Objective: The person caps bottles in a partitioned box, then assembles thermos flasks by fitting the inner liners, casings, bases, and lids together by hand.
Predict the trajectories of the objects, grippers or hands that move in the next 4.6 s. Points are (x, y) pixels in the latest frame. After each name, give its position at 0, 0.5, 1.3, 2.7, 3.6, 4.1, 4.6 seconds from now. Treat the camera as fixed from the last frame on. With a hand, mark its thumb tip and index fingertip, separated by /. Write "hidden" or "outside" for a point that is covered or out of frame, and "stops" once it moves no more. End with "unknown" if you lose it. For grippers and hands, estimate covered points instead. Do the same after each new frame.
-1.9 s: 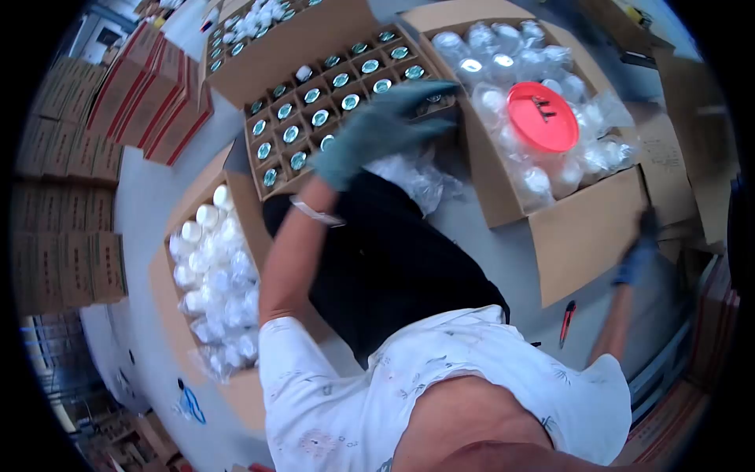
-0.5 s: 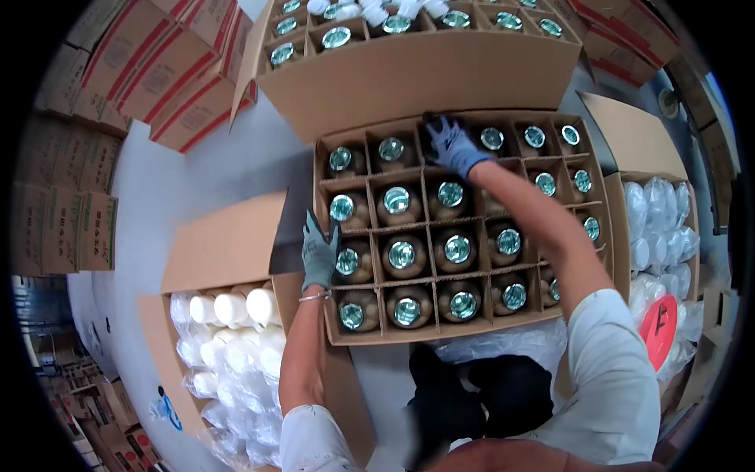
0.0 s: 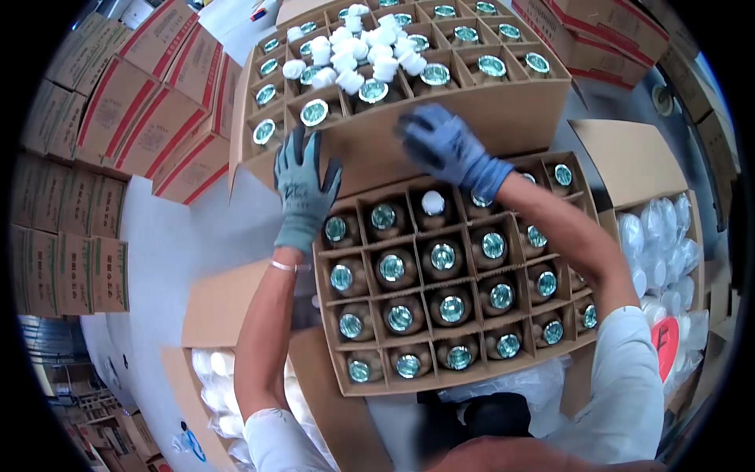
green plastic basin: hidden outside outside (528, 165) (510, 410) (511, 427) (364, 107)
left hand: (334, 161)/(317, 132) (354, 76)/(326, 51) (354, 77)/(328, 54) (342, 88)/(325, 73) (414, 408)/(430, 399) (429, 465)/(430, 455) (328, 177)/(325, 149)
right hand: (413, 151)/(403, 127) outside outside (683, 187)/(664, 189) (591, 347)/(589, 339) (596, 390)/(600, 372) (563, 416)/(566, 404)

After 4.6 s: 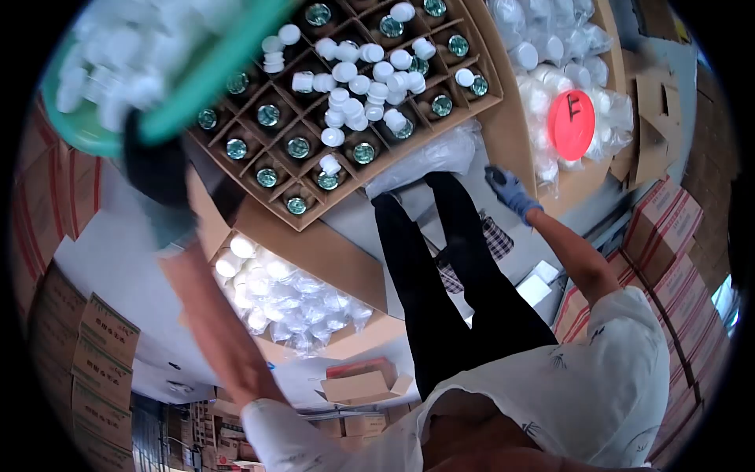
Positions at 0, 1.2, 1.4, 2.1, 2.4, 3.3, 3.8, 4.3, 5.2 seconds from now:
white bottle stopper: (330, 165) (339, 193) (339, 191) (326, 181) stops
white bottle stopper: (333, 137) (333, 137) (333, 137) (347, 148) (365, 151) stops
white bottle stopper: (465, 78) (465, 78) (465, 78) (465, 78) (465, 78) (465, 78) (476, 79) (480, 87) (480, 87)
white bottle stopper: hidden hidden hidden hidden hidden hidden hidden (298, 172) (259, 169)
white bottle stopper: hidden hidden hidden hidden hidden (425, 50) (425, 50) (425, 50) (450, 36)
left hand: (166, 124)/(150, 110) (337, 195)/(323, 184) (348, 183)/(320, 177) (358, 156)/(345, 143) (379, 152)/(359, 142) (304, 137)/(282, 140) (356, 140)/(337, 132) (304, 166)/(276, 168) (254, 169)/(246, 173)
right hand: (484, 181)/(485, 169) (444, 168)/(438, 155) (394, 137)/(385, 120) (391, 144)/(384, 124) (401, 131)/(397, 114) (431, 115)/(434, 86) (476, 88)/(484, 70) (425, 100)/(416, 83) (444, 42)/(441, 28)

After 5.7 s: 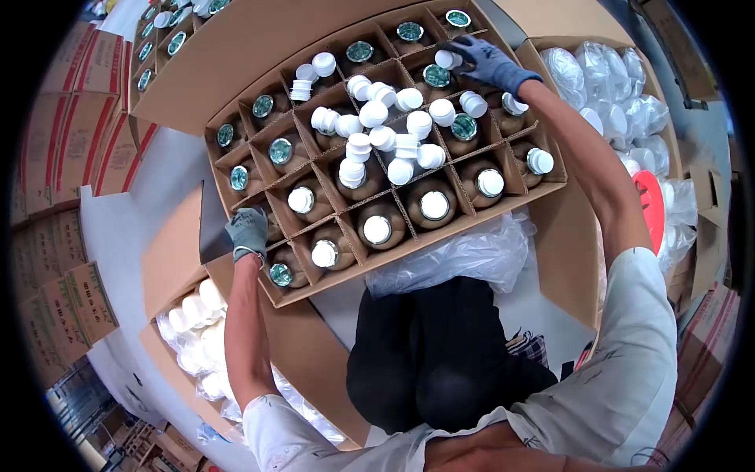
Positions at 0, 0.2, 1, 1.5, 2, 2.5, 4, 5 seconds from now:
white bottle stopper: (448, 59) (458, 44) (487, 56) stops
white bottle stopper: (324, 119) (324, 119) (279, 151) (274, 145) (277, 147) stops
white bottle stopper: (301, 90) (301, 90) (301, 90) (301, 90) (301, 90) (258, 102) stops
white bottle stopper: hidden hidden hidden hidden (346, 51) (360, 43) (358, 51) (358, 51)
left hand: (259, 206)/(247, 216) (276, 196)/(258, 197) (276, 158)/(265, 138) (286, 141)/(262, 128) (300, 144)/(274, 133) (266, 94)/(245, 92) (231, 132)/(223, 116) (358, 116)/(344, 99)
right hand: (456, 67)/(444, 40) (459, 54)/(461, 23) (408, 107)/(402, 81) (425, 85)/(429, 49) (343, 68)/(337, 41) (363, 43)/(351, 26) (393, 33)/(401, 5) (378, 104)/(368, 84)

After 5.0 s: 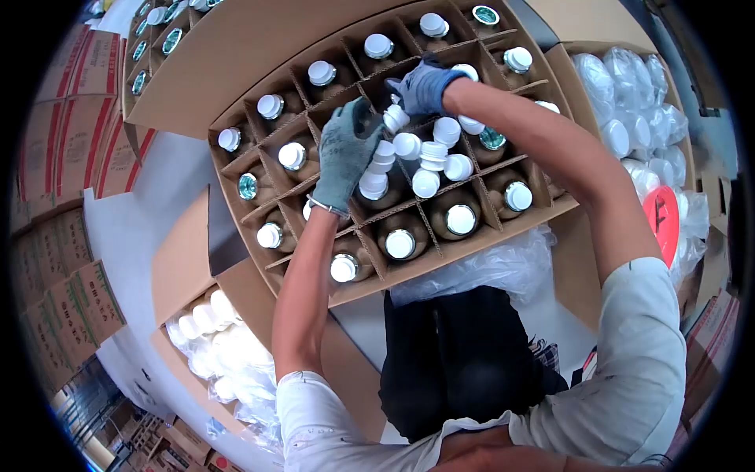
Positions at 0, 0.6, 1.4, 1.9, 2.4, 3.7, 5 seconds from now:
bunch of white bottle stoppers: hidden hidden (436, 153) (436, 153) (436, 153) (425, 159) (488, 104)
left hand: (383, 124)/(366, 104) (398, 125)/(378, 99) (363, 123)/(350, 100) (389, 175)/(388, 147) (254, 169)/(231, 178) (363, 190)/(350, 164) (295, 293)/(274, 285)
right hand: (401, 107)/(388, 83) (487, 88)/(478, 60) (469, 3)/outside (508, 135)/(495, 111) (475, 127)/(469, 109) (451, 179)/(429, 140) (512, 79)/(489, 63)

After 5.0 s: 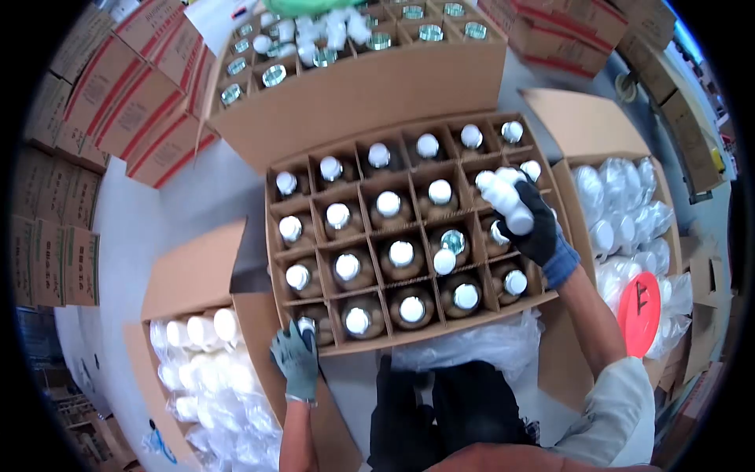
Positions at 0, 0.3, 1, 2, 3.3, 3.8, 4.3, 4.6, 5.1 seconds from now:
white thermos casing with handle: hidden hidden hidden hidden (162, 401) (221, 338) outside outside outside
round white thermos base: hidden hidden hidden hidden hidden (236, 264) (424, 457) (436, 461) (431, 455)
white thermos cup lid: hidden hidden hidden hidden (148, 449) (176, 442) hidden hidden hidden
bunch of white bottle stoppers: (505, 198) outside hidden hidden hidden hidden hidden hidden hidden
left hand: (310, 329)/(292, 317) (327, 329)/(298, 312) (327, 325)/(302, 311) (181, 382)/(179, 375) (177, 434)/(173, 422) (257, 440)/(241, 428) outside outside outside
right hand: (522, 182)/(509, 171) outside (437, 280)/(429, 249) (445, 243)/(457, 208) (252, 277)/(250, 270) (183, 28)/outside outside outside outside

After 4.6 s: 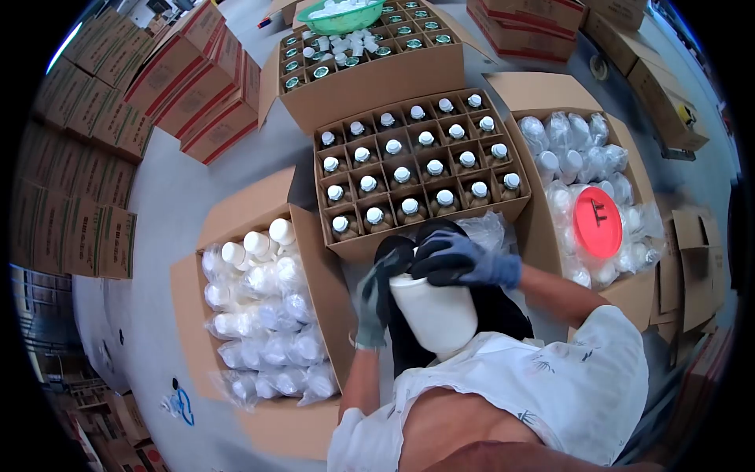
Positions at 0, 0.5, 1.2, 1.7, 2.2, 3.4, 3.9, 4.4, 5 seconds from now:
white thermos casing with handle: (434, 312) (433, 308) (416, 292) (416, 292) (416, 292) (403, 317) (398, 320) (390, 308) (377, 293)
round white thermos base: (422, 271) (419, 271) (398, 206) (407, 189) (430, 152) stops
white thermos cup lid: hidden hidden hidden hidden hidden (483, 299) (466, 330) (466, 330) (460, 308)
silvered glass thermos liner: (410, 210) (410, 210) hidden hidden (407, 211) hidden (410, 296) (403, 275) (407, 271)
white bottle stopper: (409, 206) (409, 206) hidden hidden hidden hidden (409, 286) (401, 266) (408, 266)
left hand: (372, 272)/(394, 260) (361, 277)/(378, 267) (391, 225)/(378, 201) (397, 202)/(399, 176) (378, 195)/(375, 182) (394, 333)/(370, 313) (375, 328)/(374, 310) (393, 330)/(384, 311) (375, 318)/(370, 300)
right hand: (437, 280)/(422, 267) (449, 254)/(434, 238) (408, 183)/(402, 164) (412, 166)/(399, 168) (412, 213)/(397, 201) (482, 331)/(477, 287) (429, 331)/(394, 276) (404, 314)/(393, 250) (461, 324)/(451, 284)

